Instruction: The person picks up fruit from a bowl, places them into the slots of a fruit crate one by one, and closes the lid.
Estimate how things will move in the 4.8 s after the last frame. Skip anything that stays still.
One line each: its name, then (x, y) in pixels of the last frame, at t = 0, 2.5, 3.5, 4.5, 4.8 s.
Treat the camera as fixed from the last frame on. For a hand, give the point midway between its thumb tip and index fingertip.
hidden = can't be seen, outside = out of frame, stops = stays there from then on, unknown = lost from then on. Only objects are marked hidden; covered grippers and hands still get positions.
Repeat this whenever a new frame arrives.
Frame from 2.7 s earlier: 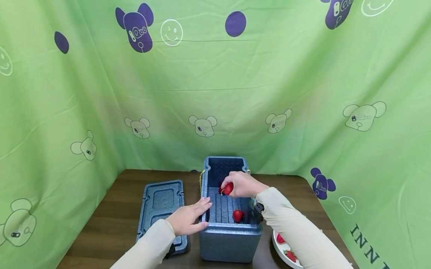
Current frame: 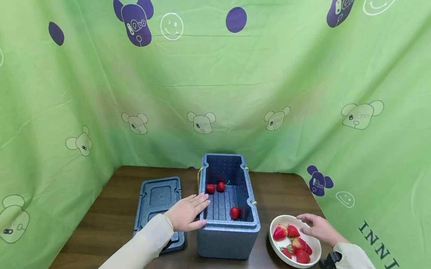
large red and yellow strawberry: (300, 245) hidden (284, 206) (250, 181) (237, 178)

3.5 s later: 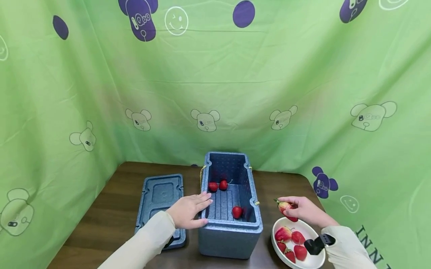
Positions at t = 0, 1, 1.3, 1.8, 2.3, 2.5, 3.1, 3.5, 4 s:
large red and yellow strawberry: (288, 210) (254, 184) (240, 180) (223, 180) (221, 187) (222, 191) (229, 215) stops
right hand: (293, 207) (259, 179) (245, 177) (231, 180) (230, 188) (232, 193) (233, 197) (239, 188) (262, 191)

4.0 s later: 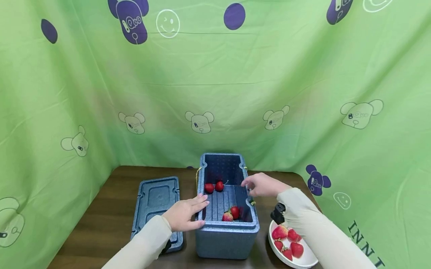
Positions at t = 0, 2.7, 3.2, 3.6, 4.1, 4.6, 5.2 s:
small red strawberry: hidden (287, 251) (285, 243) (285, 237) (282, 224) (283, 200) (271, 186)
right hand: (257, 190) (298, 253) (296, 247) (295, 242) (289, 226) (288, 202) (278, 185)

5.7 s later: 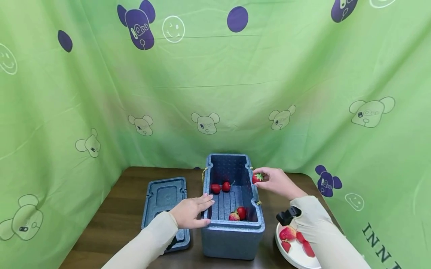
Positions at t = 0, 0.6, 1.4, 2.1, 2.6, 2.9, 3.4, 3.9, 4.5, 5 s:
small red strawberry: (258, 178) (240, 176) (226, 185) (224, 192) (223, 195) (221, 200) (214, 196) stops
right hand: (265, 179) (248, 177) (237, 186) (234, 195) (234, 199) (234, 198) (237, 189) (255, 183) (294, 191) (308, 206)

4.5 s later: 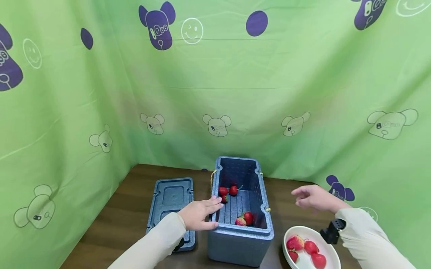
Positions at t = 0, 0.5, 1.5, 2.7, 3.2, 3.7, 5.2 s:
small red strawberry: (293, 256) (293, 256) (293, 256) hidden (300, 241) (304, 216) (247, 179)
right hand: (306, 200) (319, 216) (307, 251) unknown

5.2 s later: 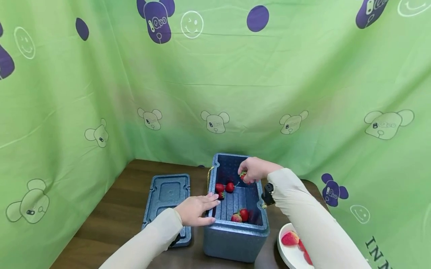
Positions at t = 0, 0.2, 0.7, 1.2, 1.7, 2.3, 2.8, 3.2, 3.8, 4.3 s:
small red strawberry: (244, 176) (235, 179) (227, 192) (226, 197) (228, 203) (226, 207) (218, 207) stops
right hand: (254, 178) (245, 181) (237, 195) (236, 200) (238, 205) (237, 205) (237, 201) (247, 193) (288, 196) (321, 210)

